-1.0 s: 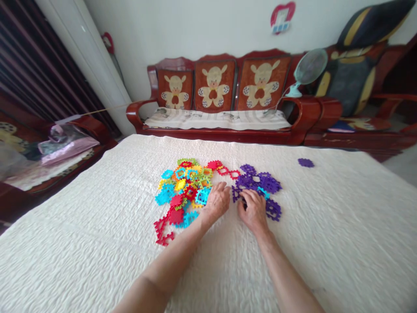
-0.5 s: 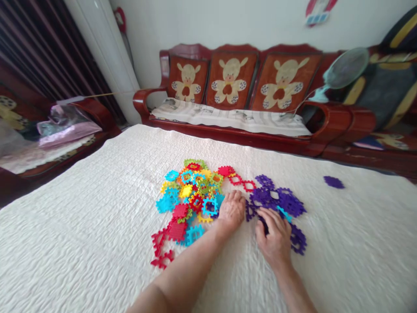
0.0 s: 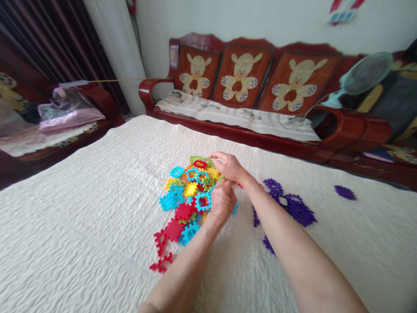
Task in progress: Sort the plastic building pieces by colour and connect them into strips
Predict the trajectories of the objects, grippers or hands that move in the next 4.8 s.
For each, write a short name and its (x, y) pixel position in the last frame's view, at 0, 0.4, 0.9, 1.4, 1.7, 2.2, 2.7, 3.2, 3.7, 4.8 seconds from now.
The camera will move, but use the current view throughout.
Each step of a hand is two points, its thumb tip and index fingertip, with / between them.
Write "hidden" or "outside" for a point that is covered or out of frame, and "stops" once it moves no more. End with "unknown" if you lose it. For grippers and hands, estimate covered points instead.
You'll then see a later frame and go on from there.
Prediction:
large cyan frame piece: (203, 202) (152, 204) stops
purple four-pane window piece: hidden (221, 213) (221, 213) (221, 213) (221, 213) (221, 213) (221, 213) (221, 213) (221, 213) (223, 227)
purple toothed square piece: hidden hidden hidden hidden hidden (201, 181) (214, 180) (234, 188) (237, 198) (219, 236)
left hand: (228, 184)/(234, 180) (189, 177)/(191, 173) (184, 173)/(187, 173) (183, 172)/(185, 172) (182, 171)/(183, 171) (182, 172)/(184, 171) (192, 170)/(191, 172) (207, 179)/(211, 175) (224, 194)/(223, 197) (221, 209)/(229, 205)
right hand: (215, 163)/(205, 160) (202, 188)/(195, 180) (196, 182)/(198, 183) (199, 178)/(197, 180) (199, 180)/(196, 180) (202, 180)/(199, 179) (213, 176)/(208, 173) (233, 190)/(229, 185) (235, 200)/(230, 193) (228, 241)/(222, 237)

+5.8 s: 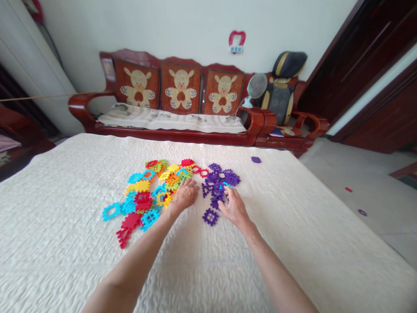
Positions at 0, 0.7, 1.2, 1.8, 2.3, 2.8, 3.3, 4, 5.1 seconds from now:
small cyan frame piece: (227, 186) (226, 189) (233, 183) (240, 177) (214, 162) (197, 171) hidden hidden hidden
left hand: (198, 193)/(200, 193) (203, 178)/(210, 175) (204, 175)/(210, 174) (203, 174)/(208, 173) (176, 161)/(174, 155) (187, 163)/(190, 157) (200, 170)/(202, 169) stops
right hand: (220, 202)/(219, 188) (230, 187)/(231, 188) (236, 182)/(236, 184) (243, 176)/(245, 177) (217, 159)/(217, 160) (233, 177)/(234, 170) (238, 181)/(239, 172) (236, 168)/(236, 164) (251, 160)/(255, 155)

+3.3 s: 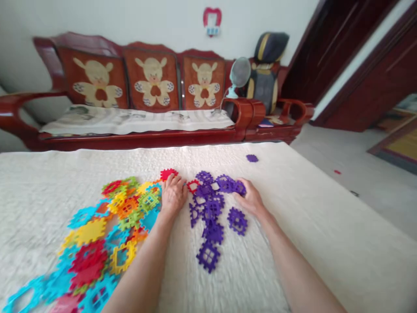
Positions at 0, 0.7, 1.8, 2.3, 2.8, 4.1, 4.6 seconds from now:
small purple piece: hidden hidden (240, 190) (243, 189) (254, 172) (253, 164) (255, 163)
right hand: (236, 192)/(235, 178) (231, 174)/(231, 168) (247, 160)/(251, 153) (243, 198)/(238, 184) (256, 177)/(256, 168) (251, 166)/(254, 162) (252, 164)/(255, 161)

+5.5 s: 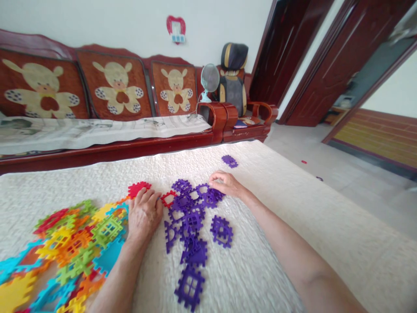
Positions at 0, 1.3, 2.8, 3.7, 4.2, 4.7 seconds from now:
small purple frame piece: (216, 190) (222, 171) (234, 165) stops
small purple window piece: hidden hidden (213, 196) (208, 198) (220, 173) (224, 176)
right hand: (210, 184)/(210, 185) (225, 172)/(220, 170) (232, 168)/(235, 163) (211, 211)/(201, 198) (215, 178)/(216, 173) (223, 182)/(225, 173)

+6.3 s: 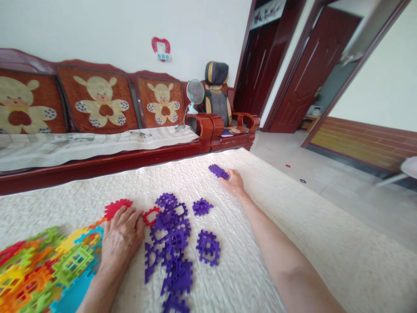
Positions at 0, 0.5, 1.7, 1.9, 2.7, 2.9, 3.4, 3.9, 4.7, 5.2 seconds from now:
small purple frame piece: hidden hidden hidden (176, 213) (214, 189) (214, 190) (227, 177) stops
purple triangle piece: (203, 204) (203, 204) (190, 201) (195, 197) stops
right hand: (221, 178)/(224, 172) (220, 176)/(221, 169) (184, 207)/(176, 200) (172, 222)/(164, 217) (219, 184)/(208, 178) (215, 186)/(216, 179) (224, 181)/(226, 176) (223, 182)/(225, 177) (187, 197)/(181, 196) (162, 205)/(164, 197)

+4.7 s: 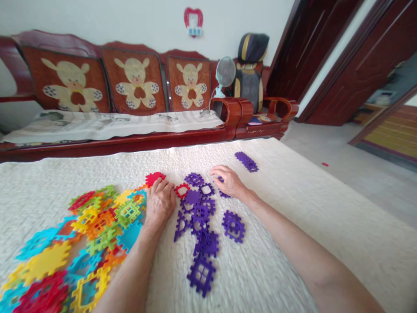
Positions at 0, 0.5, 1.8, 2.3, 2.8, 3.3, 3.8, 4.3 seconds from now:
small purple piece: (194, 179) (192, 177) (256, 170) stops
small purple frame piece: (207, 190) (207, 190) (207, 190) (207, 190) (207, 190) (238, 177) (237, 178) (261, 171)
right hand: (214, 179)/(208, 177) (190, 183)/(192, 176) (252, 173)/(256, 167) (240, 179)/(238, 179) (215, 196)/(206, 196) (243, 174)/(235, 172) (232, 181)/(239, 178) (256, 173)/(260, 164)

